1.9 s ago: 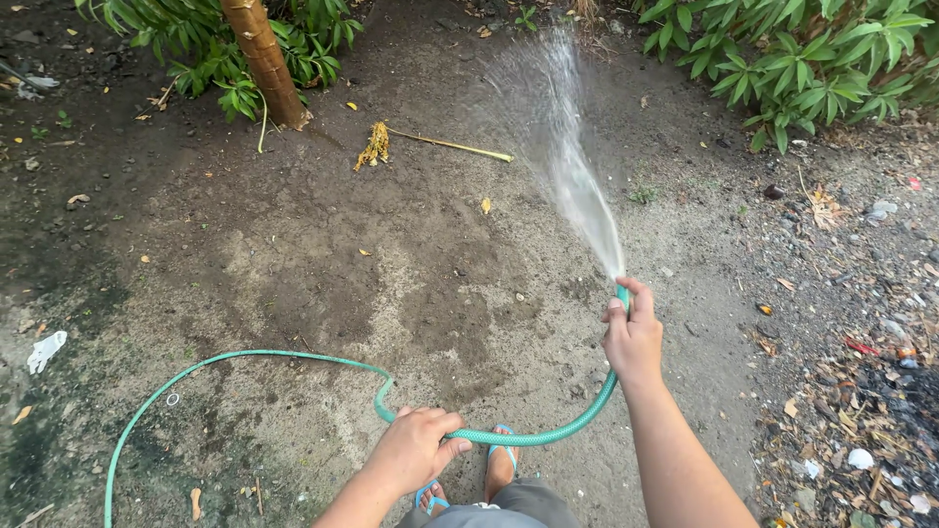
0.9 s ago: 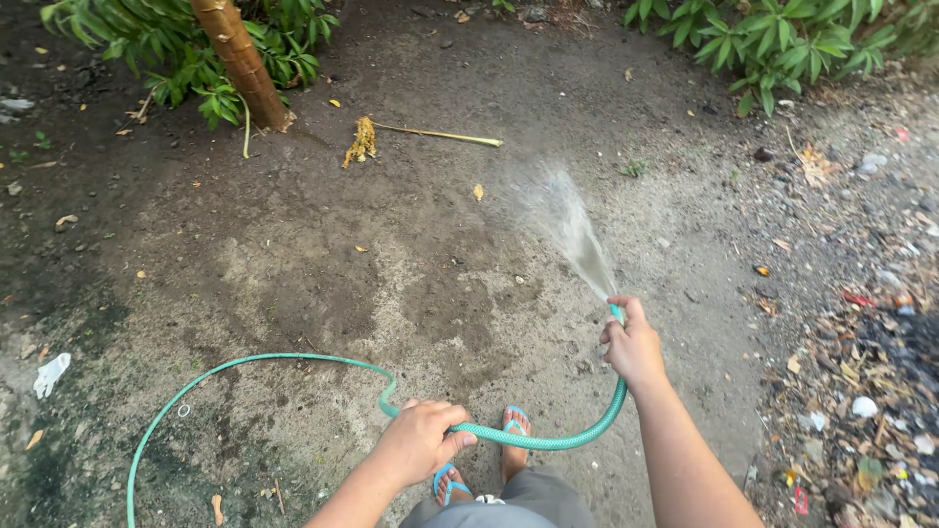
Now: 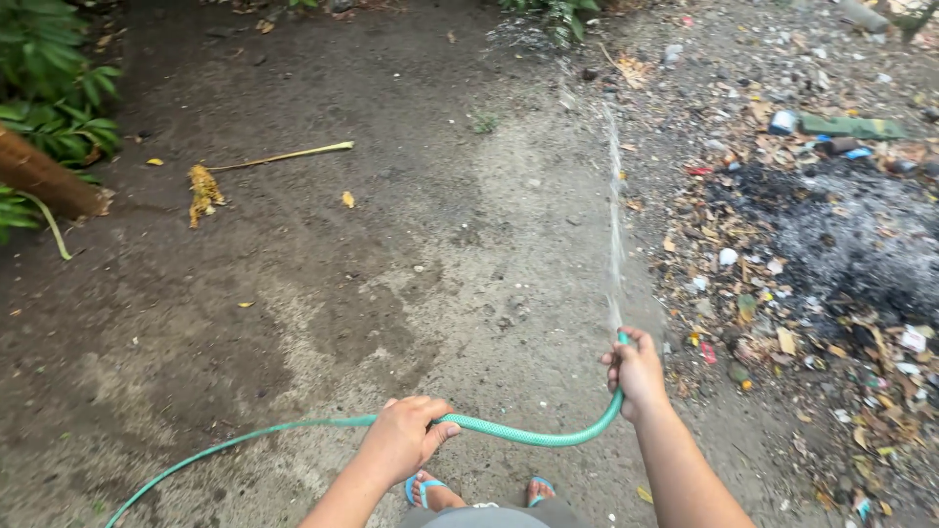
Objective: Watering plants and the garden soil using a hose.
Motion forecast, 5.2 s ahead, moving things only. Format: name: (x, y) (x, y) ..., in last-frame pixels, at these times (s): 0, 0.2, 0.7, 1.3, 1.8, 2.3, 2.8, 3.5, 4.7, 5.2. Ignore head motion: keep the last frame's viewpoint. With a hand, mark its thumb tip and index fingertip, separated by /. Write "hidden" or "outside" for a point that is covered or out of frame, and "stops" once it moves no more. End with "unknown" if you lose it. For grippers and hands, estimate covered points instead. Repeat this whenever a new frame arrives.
green garden hose: (491, 428) (534, 435) (610, 451) (667, 466) (686, 481) (685, 489) (661, 496) (629, 497) (614, 496) (585, 520)
left hand: (457, 427)/(448, 418) (502, 434)/(491, 428) (575, 447)/(563, 444) (631, 462)/(607, 460) (648, 478)/(623, 469) (649, 485)/(628, 475) (626, 495)/(607, 487) (598, 501)/(580, 487) (589, 509)/(573, 492) outside
right hand: (619, 347)/(621, 332) (685, 337)/(692, 322) (756, 349)/(753, 330) (823, 365)/(820, 345) (863, 382)/(865, 363) (850, 385)/(853, 363) (796, 380)/(793, 358) (744, 358)/(736, 339) (733, 352)/(732, 334) (684, 345)/(675, 334)

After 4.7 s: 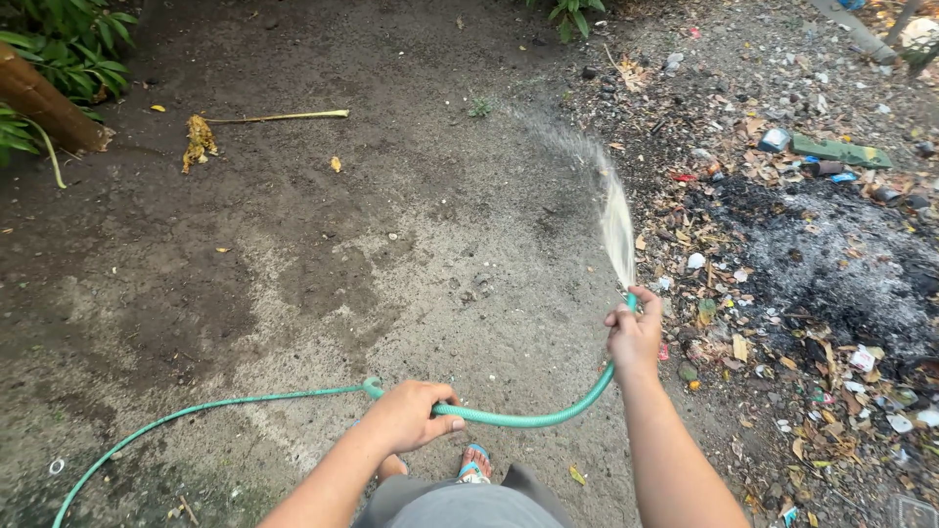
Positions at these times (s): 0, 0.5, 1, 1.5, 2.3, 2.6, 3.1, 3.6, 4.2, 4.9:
green garden hose: (489, 418) (461, 438) (413, 493) outside outside outside outside outside outside outside
left hand: (462, 425)/(455, 412) (429, 451)/(396, 446) (384, 504)/(347, 505) outside outside outside outside outside outside outside
right hand: (623, 305)/(626, 289) (584, 296)/(580, 288) (537, 318)/(538, 301) (474, 401)/(472, 379) (545, 460)/(548, 437) (583, 499)/(584, 468) outside outside outside outside

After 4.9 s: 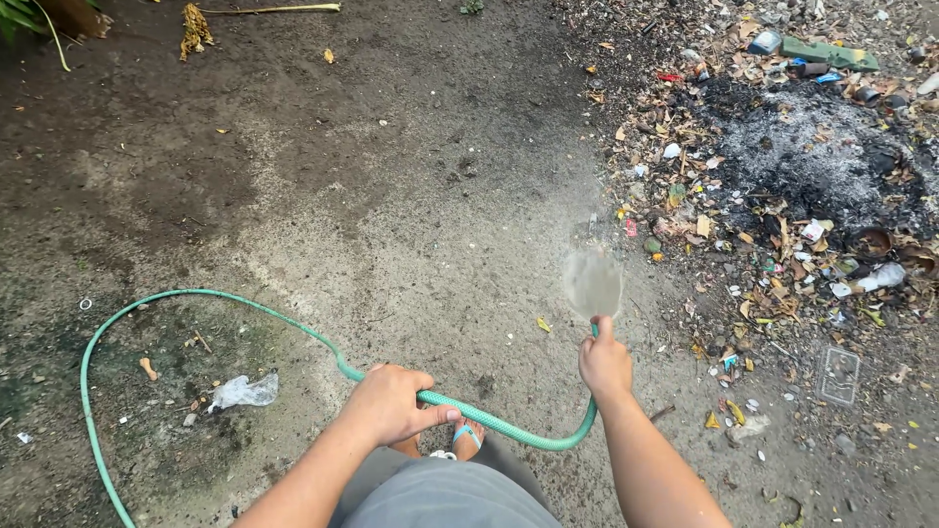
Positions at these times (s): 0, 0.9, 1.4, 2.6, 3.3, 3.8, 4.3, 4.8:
green garden hose: (478, 415) (475, 412) (449, 396) (341, 312) (318, 312) (334, 292) (376, 263) (409, 248)
left hand: (460, 414)/(412, 408) (453, 412)/(406, 412) (424, 394)/(377, 395) (308, 307)/(263, 317) (284, 305)/(239, 310) (295, 283)/(248, 299) (345, 254)/(299, 278) (383, 239)/(340, 263)
right hand: (594, 338)/(594, 326) (583, 327)/(583, 317) (552, 311)/(548, 299) (431, 216)/(431, 212) (373, 217)/(373, 211) (392, 210)/(391, 203) (446, 174)/(445, 169) (470, 155)/(468, 151)

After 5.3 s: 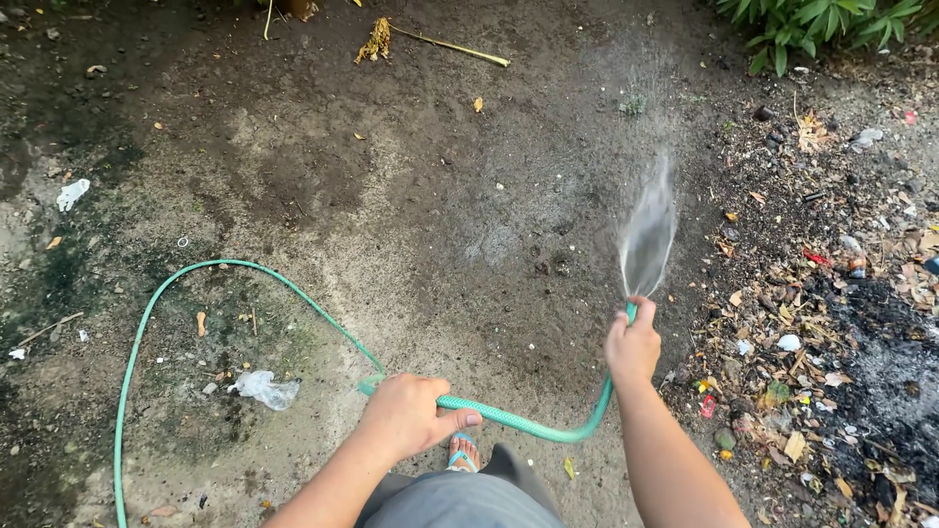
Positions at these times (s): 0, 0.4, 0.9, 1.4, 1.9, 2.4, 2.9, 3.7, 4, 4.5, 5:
green garden hose: (496, 415) (492, 415) (475, 421) (473, 415) (479, 418) (466, 424) (454, 420) (414, 473) outside outside (469, 521)
left hand: (482, 416)/(427, 415) (476, 420)/(422, 427) (458, 430)/(407, 448) (451, 421)/(402, 440) (458, 424)/(408, 438) (445, 436)/(399, 452) (428, 434)/(388, 452) (375, 514)/outside outside outside outside
right hand: (625, 314)/(627, 306) (552, 319)/(549, 308) (503, 313)/(500, 304) (516, 312)/(515, 306) (532, 311)/(530, 300) (520, 306)/(518, 296) (461, 327)/(451, 320) (429, 339)/(419, 334) (376, 391)/(366, 383) outside (437, 362)/(426, 355)

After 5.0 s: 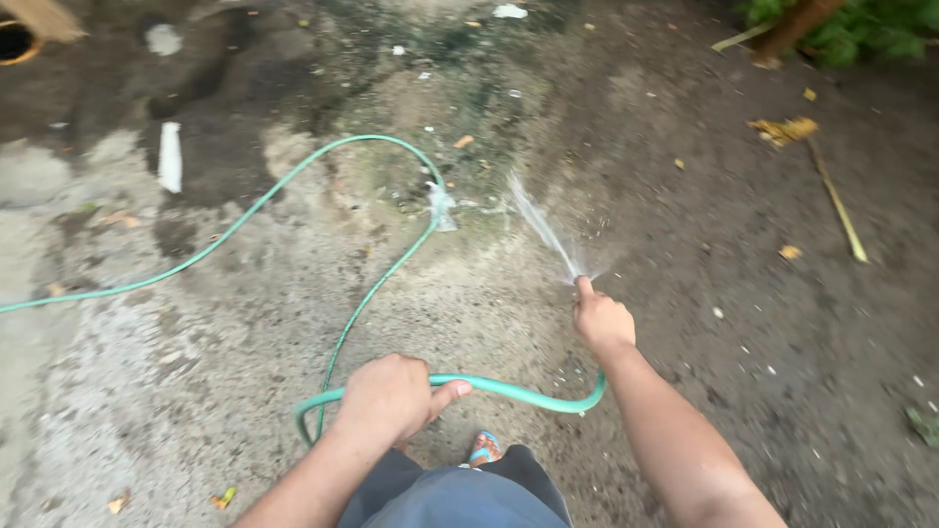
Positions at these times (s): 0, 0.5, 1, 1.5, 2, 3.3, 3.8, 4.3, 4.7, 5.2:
green garden hose: (491, 386) (552, 434) (535, 445) (526, 447) (525, 455) (536, 470) (546, 463) stops
left hand: (468, 385)/(411, 392) (554, 441)/(482, 442) (533, 459)/(461, 472) (519, 459)/(449, 468) (524, 469)/(454, 469) (542, 487)/(475, 479) (554, 484)/(483, 468) (549, 491)/(480, 476) (553, 490)/(484, 476) (557, 496)/(487, 479)
right hand: (586, 307)/(583, 296) (631, 346)/(630, 330) (592, 314)/(593, 299) (598, 299)/(597, 286) (564, 308)/(564, 295) (586, 421)/(580, 408) (550, 379)/(546, 367) (553, 376)/(550, 356) (566, 346)/(568, 331) (576, 342)/(576, 329)

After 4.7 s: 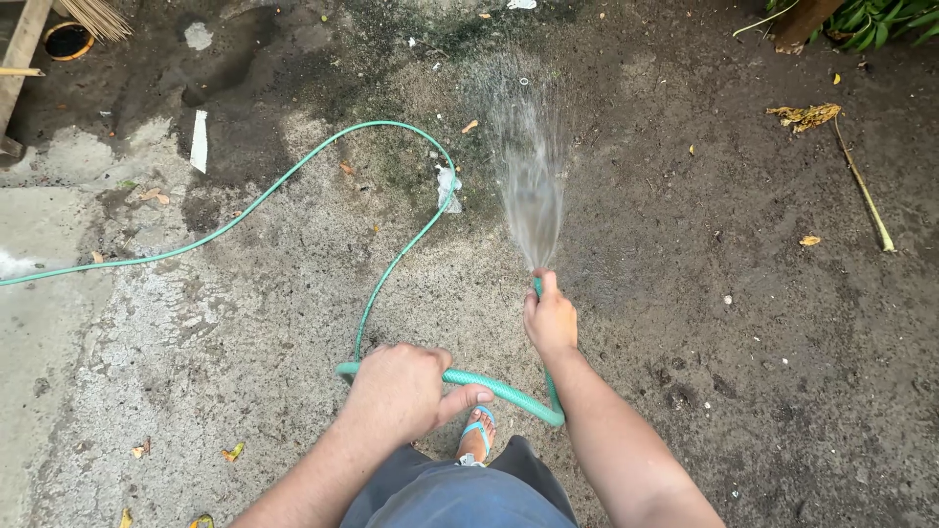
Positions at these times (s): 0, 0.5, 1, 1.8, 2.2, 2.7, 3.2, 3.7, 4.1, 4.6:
green garden hose: (500, 389) (501, 392) (511, 399) (517, 400) (518, 402) (517, 409) (516, 419) (471, 474) (453, 514) outside
left hand: (491, 395)/(432, 386) (494, 400)/(435, 389) (502, 405)/(442, 393) (507, 402)/(449, 391) (514, 401)/(454, 388) (514, 404)/(456, 388) (511, 411)/(457, 387) (462, 461)/(425, 415) (441, 504)/(422, 449) outside/(420, 491)
right hand: (534, 291)/(537, 278) (543, 286)/(545, 275) (578, 297)/(582, 289) (585, 306)/(591, 298) (565, 336)/(566, 325) (533, 377)/(530, 360) (545, 374)/(545, 359) (536, 501)/(542, 492) outside/(501, 512) (498, 516)/(509, 501)

